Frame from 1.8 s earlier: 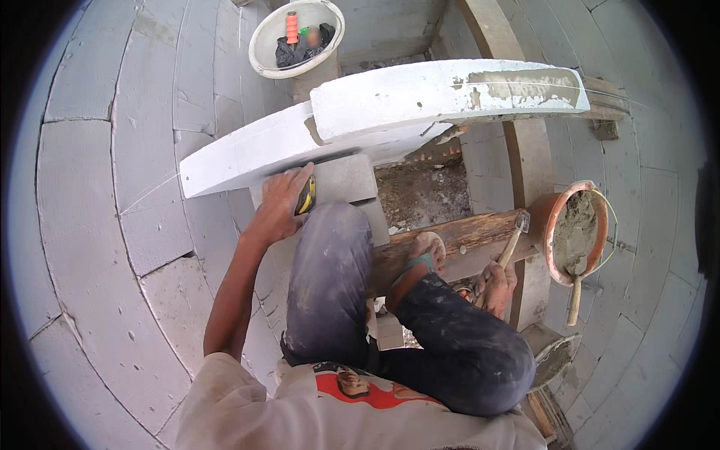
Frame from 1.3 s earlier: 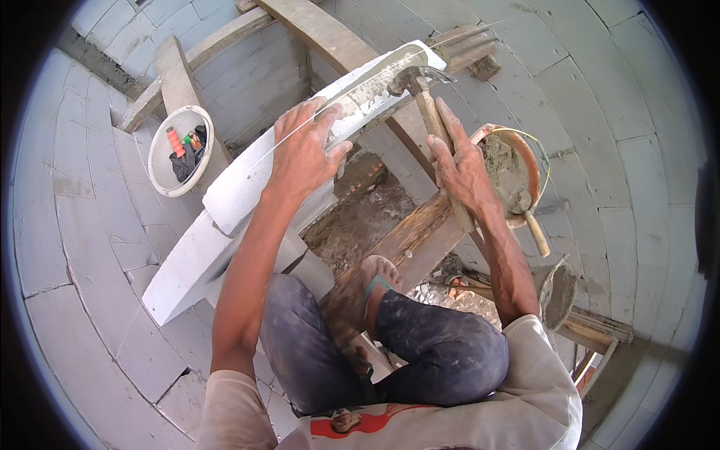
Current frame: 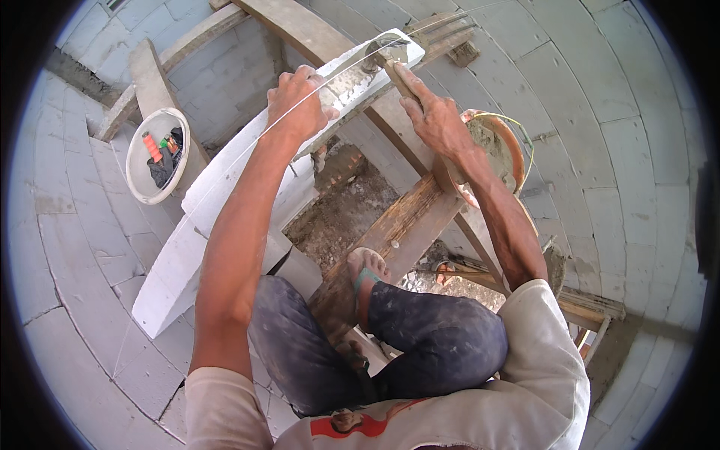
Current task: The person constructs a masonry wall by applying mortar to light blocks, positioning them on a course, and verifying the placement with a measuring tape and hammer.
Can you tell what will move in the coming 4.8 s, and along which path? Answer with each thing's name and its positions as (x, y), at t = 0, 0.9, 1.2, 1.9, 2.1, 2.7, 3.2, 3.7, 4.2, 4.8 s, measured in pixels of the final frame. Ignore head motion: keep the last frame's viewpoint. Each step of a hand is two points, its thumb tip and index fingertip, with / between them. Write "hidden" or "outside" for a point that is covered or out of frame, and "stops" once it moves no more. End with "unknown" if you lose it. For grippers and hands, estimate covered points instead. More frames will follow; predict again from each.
claw hammer with wooden handle: (414, 99) (381, 110) (373, 113) (367, 113) (369, 112) (365, 112) (369, 101) (370, 107) (422, 211) (423, 168)
left hand: (332, 114)/(321, 83) (325, 116)/(308, 82) (317, 128)/(300, 94) (317, 128)/(301, 95) (317, 128)/(301, 96) (317, 128)/(301, 99) (318, 128)/(302, 94) (316, 125)/(302, 93) (341, 106)/(304, 64) (381, 82)/(346, 44)
right hand: (406, 100)/(403, 62) (378, 124)/(371, 83) (374, 129)/(363, 86) (370, 130)/(360, 87) (372, 129)/(360, 87) (372, 128)/(360, 85) (375, 123)/(364, 80) (372, 124)/(362, 82) (408, 224)/(424, 193) (404, 178)/(419, 155)

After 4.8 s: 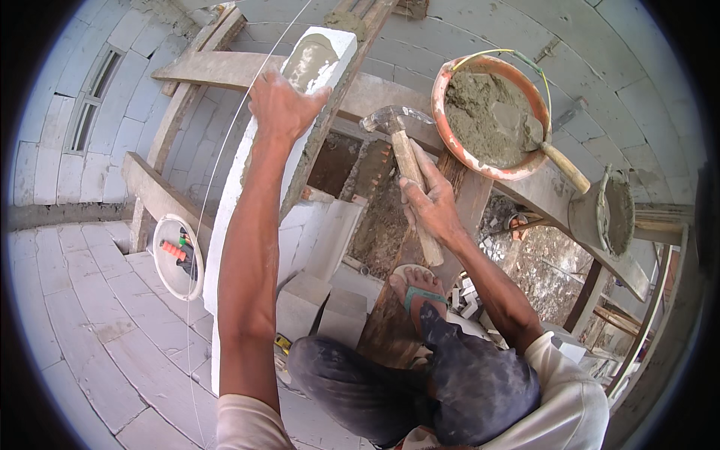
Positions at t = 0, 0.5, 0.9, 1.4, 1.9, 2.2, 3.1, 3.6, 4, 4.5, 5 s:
claw hammer with wooden handle: (409, 171) (381, 134) (382, 130) (450, 214) (463, 219) (461, 222) stops
yellow and black tape measure: (282, 344) (282, 344) (282, 344) (282, 349) (281, 354) (285, 355) (308, 365) (124, 412) (61, 103) (103, 56) (95, 56)
left hand: (324, 92)/(268, 76) (320, 88)/(268, 78) (319, 89)/(268, 75) (296, 280)/(273, 252) (293, 363)/(273, 339) (301, 362)/(275, 335) (330, 374)/(281, 327) (174, 417)/(113, 319) (48, 179)/(79, 87) (72, 70)/(128, 26) unknown
right hand: (402, 185)/(410, 147) (371, 133)/(382, 100) (378, 136)/(384, 100) (452, 229)/(447, 190) (471, 241)/(464, 214) (468, 246)/(462, 217) (322, 350)/(317, 338) (346, 192)/(334, 162) (296, 132)/(294, 124) stops

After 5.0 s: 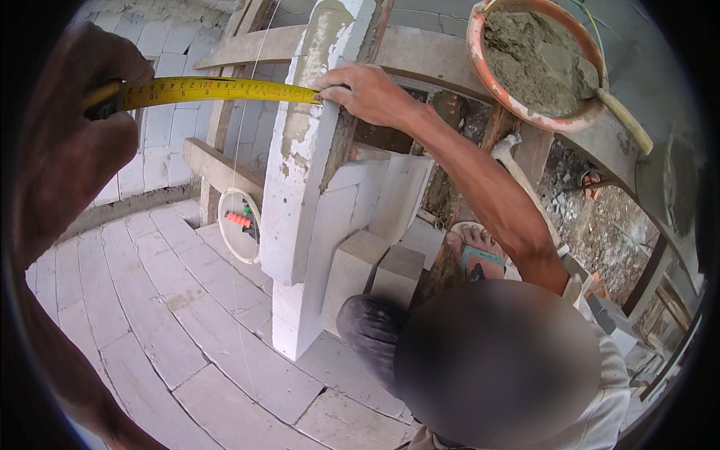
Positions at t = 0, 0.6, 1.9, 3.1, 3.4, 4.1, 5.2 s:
yellow and black tape measure: (103, 101) (348, 314) (346, 277) stops
long white mortar-smeared block: (300, 152) (300, 152) (304, 162) (260, 172) (266, 178) (269, 186) (273, 190)
left hand: (83, 239)/(68, 152) (361, 328)/(335, 284) (328, 230)/(264, 199) (280, 247)/(232, 214) (283, 254)/(236, 222) (288, 260)/(239, 229) (289, 258)/(242, 228)
right hand: (325, 95)/(323, 91) (369, 293)/(357, 289) (390, 198)/(379, 179) (358, 133)/(324, 118) (356, 115)/(325, 109) (335, 105)/(319, 89) (344, 143)/(311, 143)

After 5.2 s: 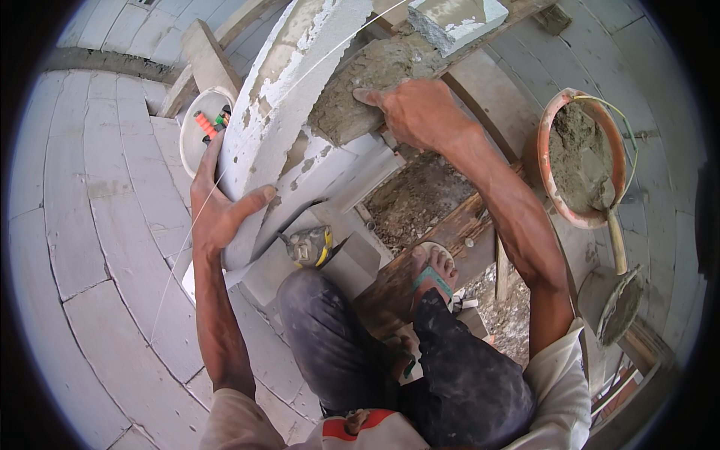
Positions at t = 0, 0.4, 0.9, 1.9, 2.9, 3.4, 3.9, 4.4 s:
long white mortar-smeared block: (276, 112) (275, 107) (267, 106) (275, 95) (280, 102) (281, 102) (315, 107) (333, 99)
left hand: (271, 198)/(226, 135) (272, 197)/(225, 135) (268, 195)/(219, 137) (265, 196)/(221, 135) (264, 201)/(222, 137) (264, 203)/(221, 139) (287, 186)/(250, 119) (307, 171)/(274, 102)
right hand: (390, 112)/(355, 91) (352, 105)/(354, 109) (345, 101)/(345, 97) (422, 78)/(418, 62) (417, 75)/(399, 61) (416, 76)/(409, 72) (441, 114)/(453, 79) (481, 212)/(496, 183)

